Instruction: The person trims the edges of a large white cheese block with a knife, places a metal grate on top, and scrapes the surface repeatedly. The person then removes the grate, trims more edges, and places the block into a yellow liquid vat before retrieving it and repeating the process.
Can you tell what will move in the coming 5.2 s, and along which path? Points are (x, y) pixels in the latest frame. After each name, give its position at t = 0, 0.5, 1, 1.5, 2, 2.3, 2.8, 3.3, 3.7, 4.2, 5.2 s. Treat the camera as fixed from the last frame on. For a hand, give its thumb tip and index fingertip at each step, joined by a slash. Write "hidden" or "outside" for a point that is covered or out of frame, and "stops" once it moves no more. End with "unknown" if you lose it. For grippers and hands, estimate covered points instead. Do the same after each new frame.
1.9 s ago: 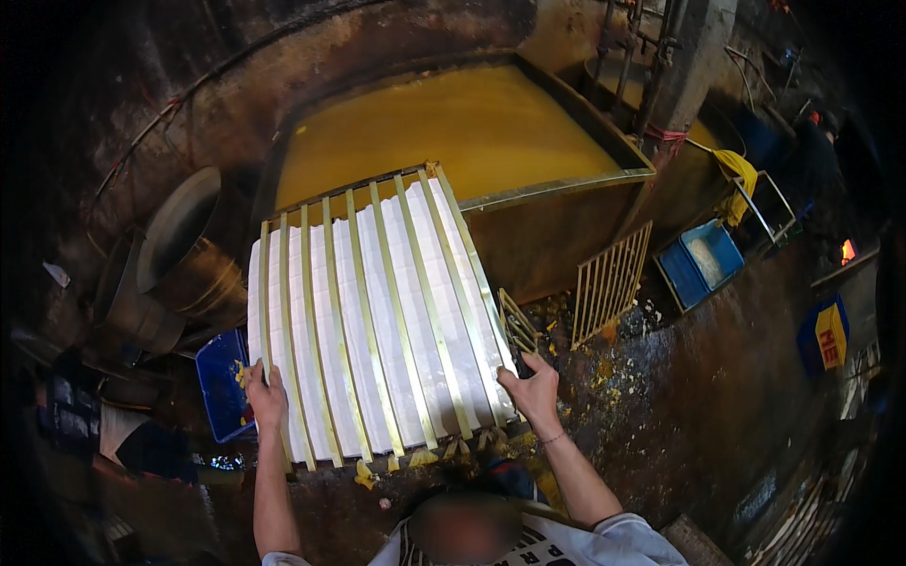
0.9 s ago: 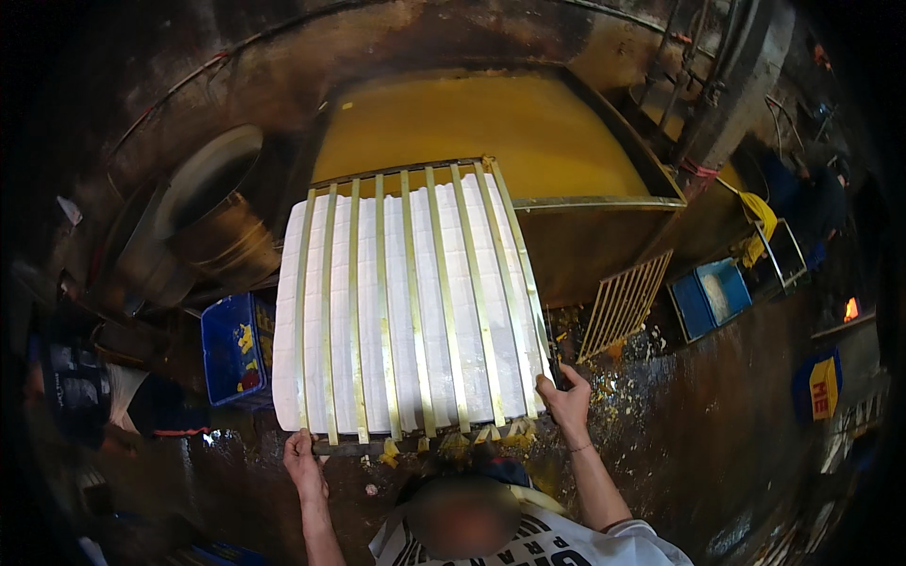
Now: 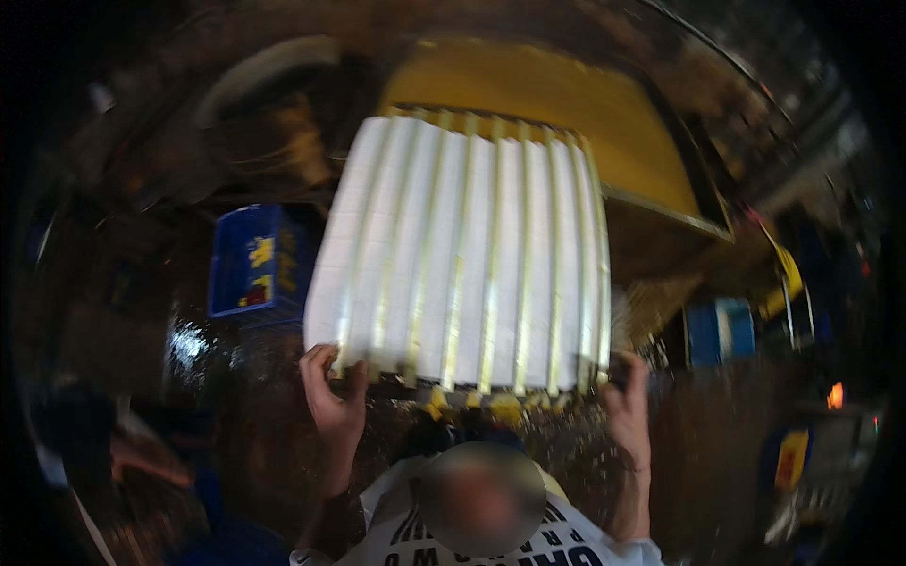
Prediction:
black-handled knife: (617, 371) (569, 419) (577, 125) (607, 378) (576, 133) (565, 208) (547, 126) (541, 363) (511, 130) (480, 184) (454, 124)
left hand: (363, 365)/(338, 349) (506, 404)/(498, 395) (475, 308)/(450, 242) (473, 300)/(454, 230) (478, 310)/(451, 243) (472, 306)/(447, 239) (488, 306)/(463, 242) (489, 298)/(460, 234) (493, 306)/(463, 242) (387, 233)/(382, 205) (380, 239)/(378, 209)
right hand: (603, 390)/(615, 359) (563, 414)/(552, 396) (564, 126)/(569, 126) (592, 378)/(595, 373) (560, 130)/(565, 134) (548, 210)/(557, 214) (532, 128)/(537, 131) (528, 364)/(532, 357) (495, 139)/(503, 136) (459, 185)/(469, 187) (441, 131)/(447, 129)

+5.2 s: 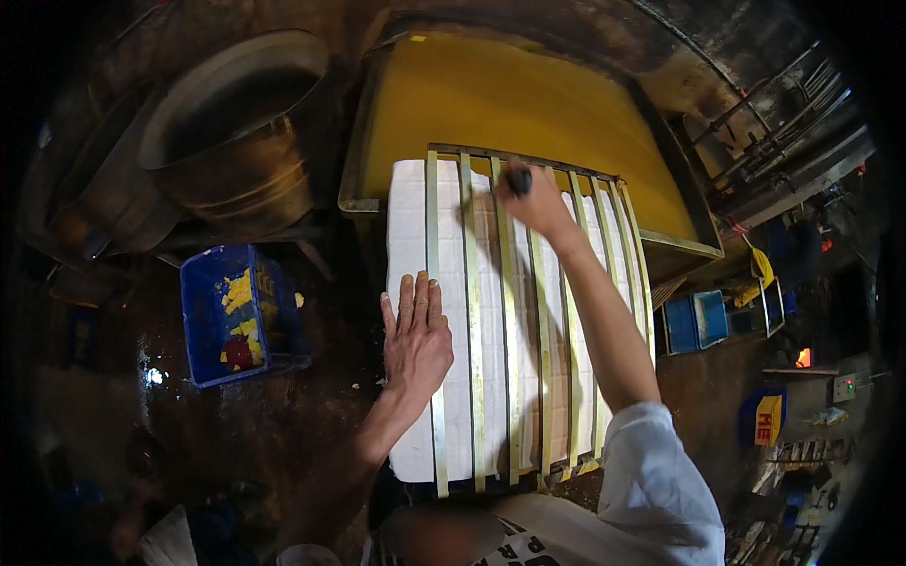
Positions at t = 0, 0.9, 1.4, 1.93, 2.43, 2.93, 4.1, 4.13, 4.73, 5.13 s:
metal slatted grate with dark end bar: (549, 311) (549, 311) (549, 311) (549, 311) (549, 311) (549, 311) (492, 432) (467, 430) (384, 443) (425, 475)
black-handled knife: (517, 180) (477, 178) (464, 170) (499, 481) (439, 152) (464, 506) (782, 378) (719, 438) (701, 363) (695, 345)
left hand: (439, 323)/(431, 286) (442, 322)/(430, 286) (444, 325)/(433, 289) (447, 315)/(437, 283) (446, 328)/(433, 291) (436, 494)/(374, 440) (364, 495)/(348, 480) (363, 502)/(346, 489) outside outside
right hand: (502, 188)/(507, 184) (469, 174)/(472, 168) (451, 171)/(458, 163) (490, 485)/(496, 472) (424, 167)/(428, 157) (456, 505)/(459, 497) (744, 391)/(732, 335) (659, 458)/(656, 411) (399, 430)/(406, 428) (538, 403)/(547, 389)

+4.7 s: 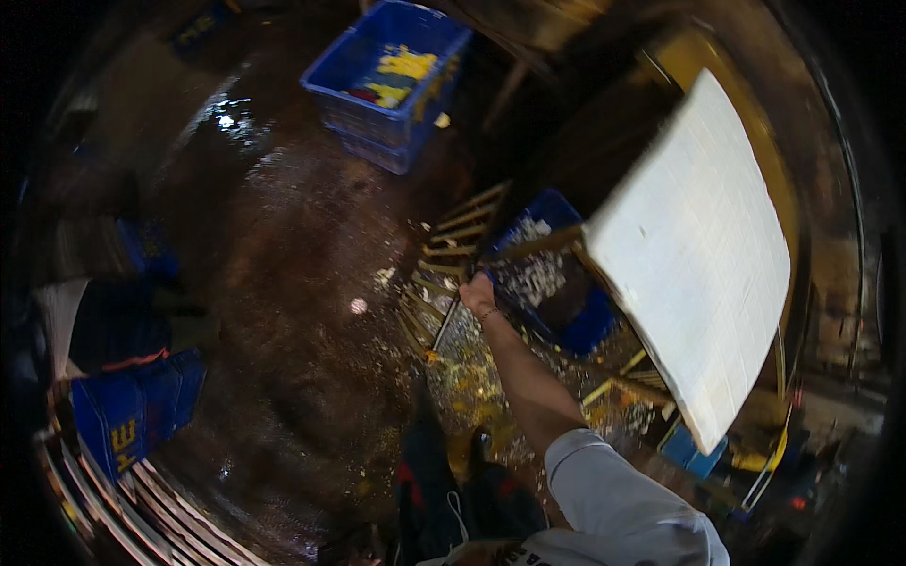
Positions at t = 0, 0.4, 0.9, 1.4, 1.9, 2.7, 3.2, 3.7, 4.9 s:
metal slatted grate with dark end bar: (446, 276) (468, 355) stops
metal slatted grate with yellow end bars: hidden hidden (704, 406) (730, 236) (698, 247) (685, 240) (688, 244) (699, 240) (722, 246)
black-handled knife: (817, 413) (782, 421) (754, 426) (828, 314) (781, 247) (779, 243) (774, 242) (770, 227) (843, 213)
left hand: (368, 529)/(369, 524) (365, 494)/(360, 482) (621, 490)/(618, 460) (720, 427)/(714, 418) (681, 406)/(671, 403) (662, 411)/(641, 419) (669, 412)/(655, 421) (690, 449)/(679, 447) (722, 438)/(712, 442)
right hand: (461, 283)/(467, 288) (577, 381)/(591, 378) (749, 425)/(745, 415) (826, 314)/(826, 304) (776, 261)/(773, 252) (778, 255)/(772, 245) (773, 254)/(769, 245) (764, 242)/(759, 233) (854, 215)/(843, 195)

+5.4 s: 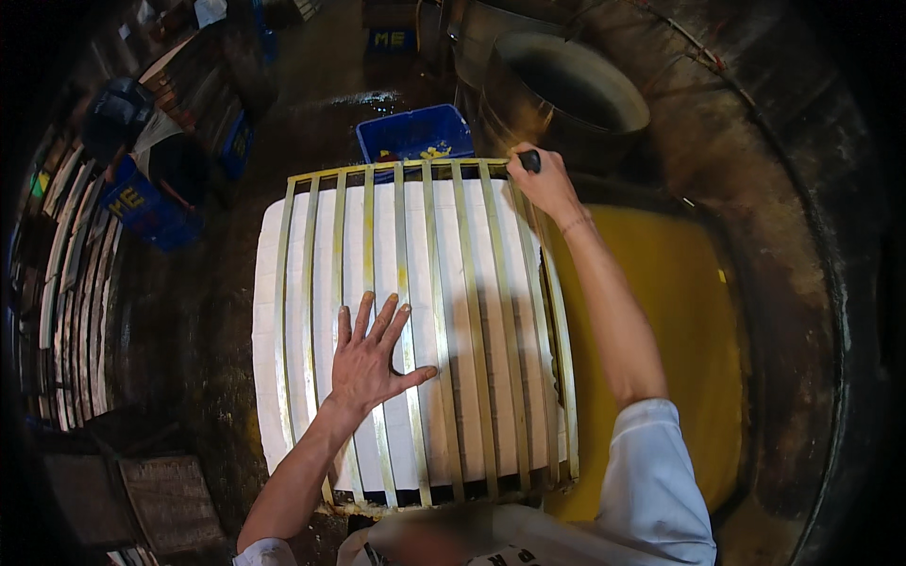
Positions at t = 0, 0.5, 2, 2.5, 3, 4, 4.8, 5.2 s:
black-handled knife: (527, 160) (576, 475) (501, 485) (448, 213) (417, 196) (378, 254) (333, 335) (293, 237)
left hand: (433, 372)/(401, 308) (437, 364)/(402, 298) (439, 366)/(406, 301) (439, 361)/(411, 306) (340, 319)/(326, 285) (303, 322)/(293, 291) stops
right hand: (514, 161)/(514, 160) (566, 469)/(567, 465) (488, 482)/(497, 473) (427, 226)/(437, 225) (388, 212)/(400, 211) (354, 262)/(365, 267) (310, 331)/(324, 332) (273, 253)/(292, 246)

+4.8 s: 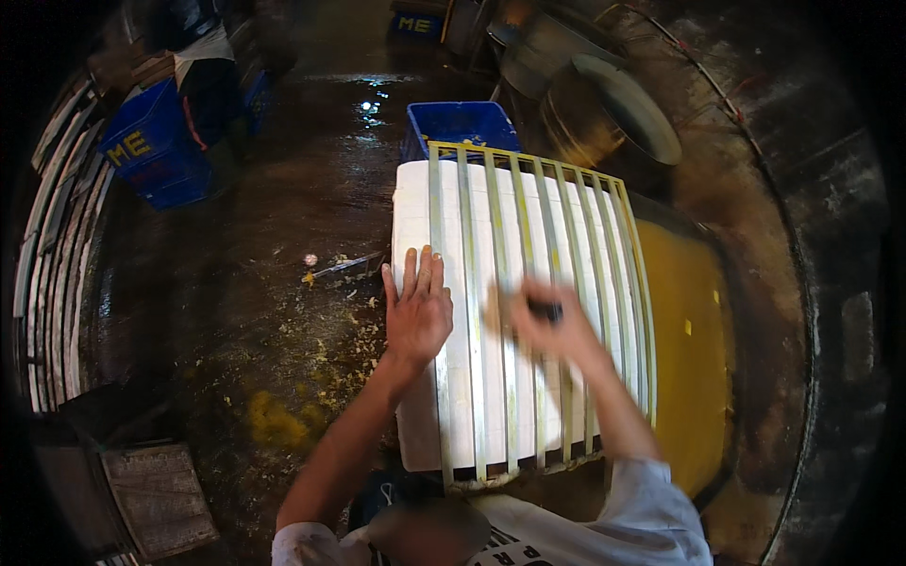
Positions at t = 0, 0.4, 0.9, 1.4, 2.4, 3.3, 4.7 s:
metal slatted grate with yellow end bars: (545, 304) (545, 304) (545, 304) (545, 304) (536, 322) (570, 346) (477, 452)
black-handled knife: (538, 308) (522, 206) (502, 474) (454, 151) (467, 492) hidden (414, 462)
left hand: (445, 294)/(435, 259) (453, 295)/(442, 259) (457, 290)/(448, 255) (462, 309)/(446, 267) (457, 417)/(462, 377) (522, 183)/(522, 185) (552, 337)/(565, 329)
right hand: (513, 302)/(517, 305) (494, 216)/(505, 214) (495, 465)/(498, 460) (437, 161)/(447, 146) (454, 477)/(458, 474) (488, 543)/(474, 529) (415, 459)/(410, 460)

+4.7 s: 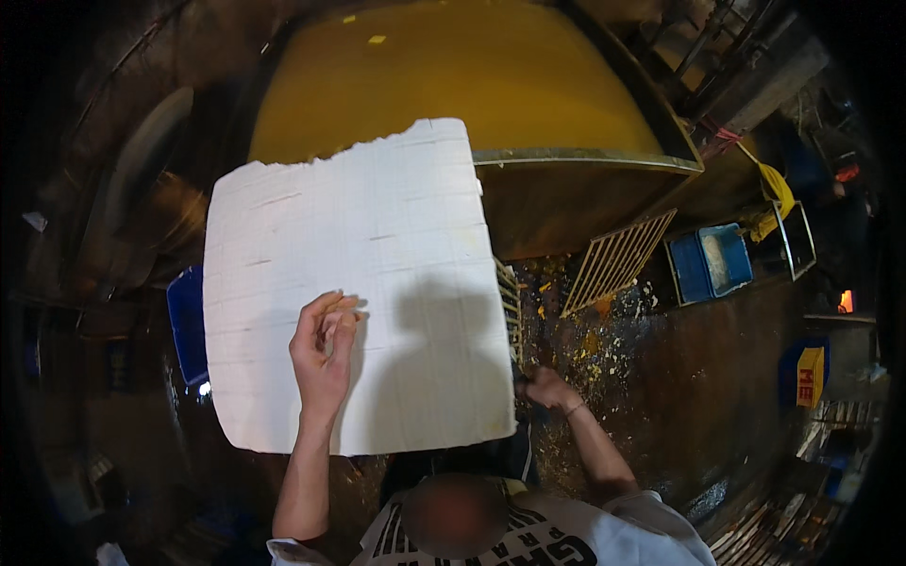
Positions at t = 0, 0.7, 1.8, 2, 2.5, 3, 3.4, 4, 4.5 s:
black-handled knife: (521, 382) (429, 144) (430, 124) (404, 142) (397, 139) (466, 125) (465, 139) (482, 105) (563, 356)
small white cheese trimmings: (389, 146) (389, 146) (399, 145) (379, 122) (361, 145) (365, 140) (402, 129) (424, 136) (380, 113)
left hand: (345, 317)/(336, 295) (370, 116)/(376, 114) (399, 153)/(410, 138) (385, 134)/(390, 124) (374, 135)/(382, 131) (378, 147)/(382, 137) (415, 131)/(422, 125) (436, 153)/(446, 133) (389, 102)/(393, 102)
right hand: (516, 384)/(520, 383) (461, 153)/(446, 142) (456, 128)/(440, 118) (436, 142)/(417, 136) (425, 137)/(408, 131) (492, 125)/(477, 115) (494, 139)/(476, 130) (517, 115)/(500, 99) (570, 373)/(570, 354)

